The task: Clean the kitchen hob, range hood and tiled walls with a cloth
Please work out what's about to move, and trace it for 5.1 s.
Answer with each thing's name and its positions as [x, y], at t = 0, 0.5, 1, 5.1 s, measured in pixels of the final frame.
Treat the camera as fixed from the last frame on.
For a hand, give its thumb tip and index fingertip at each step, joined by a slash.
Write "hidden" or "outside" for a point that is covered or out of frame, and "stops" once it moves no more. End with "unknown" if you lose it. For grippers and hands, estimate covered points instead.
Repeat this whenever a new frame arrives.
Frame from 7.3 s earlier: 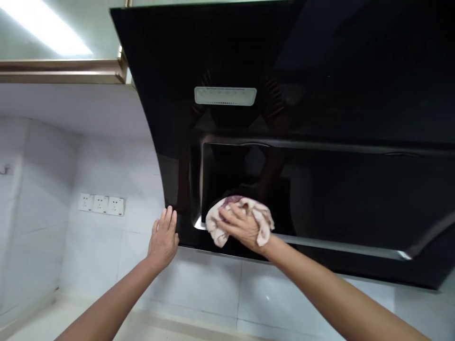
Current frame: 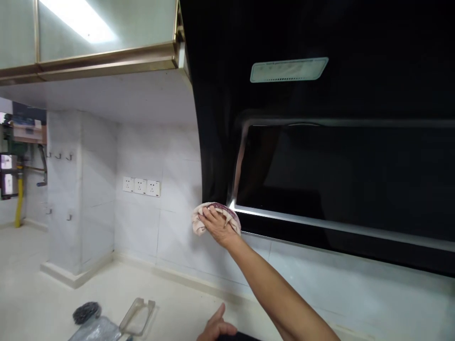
pale pink and purple cloth: [217, 217] [352, 246] [331, 241] hidden
right hand: [209, 222]/[200, 216] [334, 245]/[333, 237] [301, 233]/[310, 222] unknown

